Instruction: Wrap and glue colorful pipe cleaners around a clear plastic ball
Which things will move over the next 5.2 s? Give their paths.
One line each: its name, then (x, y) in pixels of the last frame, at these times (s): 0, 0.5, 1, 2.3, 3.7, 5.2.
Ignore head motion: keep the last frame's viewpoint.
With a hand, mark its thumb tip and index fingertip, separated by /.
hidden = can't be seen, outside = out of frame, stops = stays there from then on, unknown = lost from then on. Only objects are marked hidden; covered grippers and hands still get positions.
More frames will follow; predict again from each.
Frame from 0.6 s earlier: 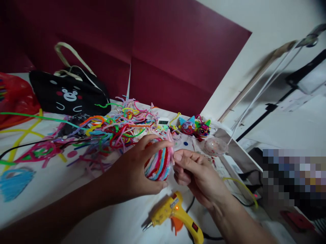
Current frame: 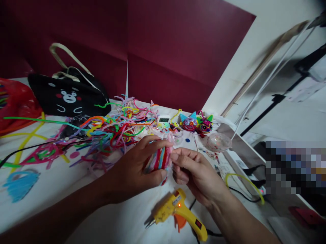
ball wrapped in colorful pipe cleaners: (158, 159) (159, 160) (158, 160) (158, 160) (162, 168) (163, 169)
left hand: (162, 170)/(172, 146) (163, 169)/(171, 147) (161, 170)/(170, 149) (162, 168)/(169, 150) (159, 178)/(171, 160) (166, 172)/(172, 159)
right hand: (170, 154)/(177, 166) (168, 154)/(176, 167) (168, 159)/(173, 167) (169, 165)/(171, 168) (170, 177)/(171, 178) (169, 178)/(170, 174)

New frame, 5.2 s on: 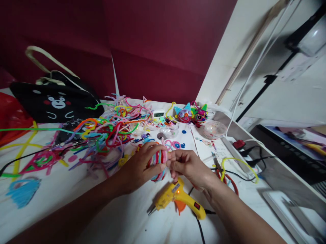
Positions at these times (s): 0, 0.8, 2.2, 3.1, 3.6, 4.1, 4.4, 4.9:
ball wrapped in colorful pipe cleaners: (157, 161) (156, 159) (156, 160) (156, 160) (156, 160) (157, 160) (156, 159) (153, 156)
left hand: (161, 164)/(166, 151) (156, 164)/(163, 150) (158, 166)/(164, 152) (155, 165)/(163, 151) (157, 165)/(164, 151) (160, 161)/(165, 150) (159, 161)/(162, 146) (156, 160)/(157, 141)
right hand: (162, 168)/(164, 165) (163, 165)/(169, 167) (159, 169)/(167, 170) (160, 167)/(166, 170) (161, 169)/(167, 170) (164, 168)/(168, 169) (163, 170)/(168, 171) (162, 176)/(165, 177)

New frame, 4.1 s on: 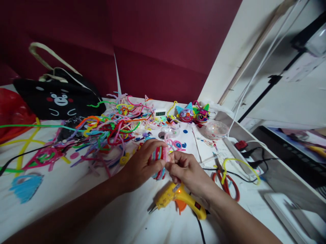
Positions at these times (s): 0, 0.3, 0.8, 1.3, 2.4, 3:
ball wrapped in colorful pipe cleaners: (159, 159) (157, 158) (154, 155) (155, 151) (154, 164) (155, 165)
left hand: (161, 160)/(167, 149) (160, 160)/(164, 145) (158, 159)/(159, 140) (159, 160)/(160, 139) (159, 172)/(157, 150) (160, 175)/(159, 152)
right hand: (165, 167)/(169, 168) (165, 169)/(170, 170) (164, 175)/(167, 176) (163, 174)/(163, 178) (163, 188)/(164, 193) (163, 189)/(168, 196)

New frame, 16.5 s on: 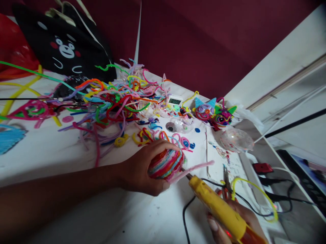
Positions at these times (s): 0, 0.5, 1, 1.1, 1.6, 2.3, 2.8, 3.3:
ball wrapped in colorful pipe cleaners: (166, 164) (166, 164) (164, 154) (163, 150) (167, 161) (169, 169) (170, 171) (171, 178)
yellow hot glue gun: hidden hidden (237, 195) (220, 192) (191, 199) stops
left hand: (166, 185)/(181, 153) (167, 185)/(180, 151) (166, 174)/(175, 143) (164, 167)/(173, 138) (167, 178)/(180, 149) (166, 182)/(183, 155) (165, 187)/(187, 158) (168, 191)/(192, 165)

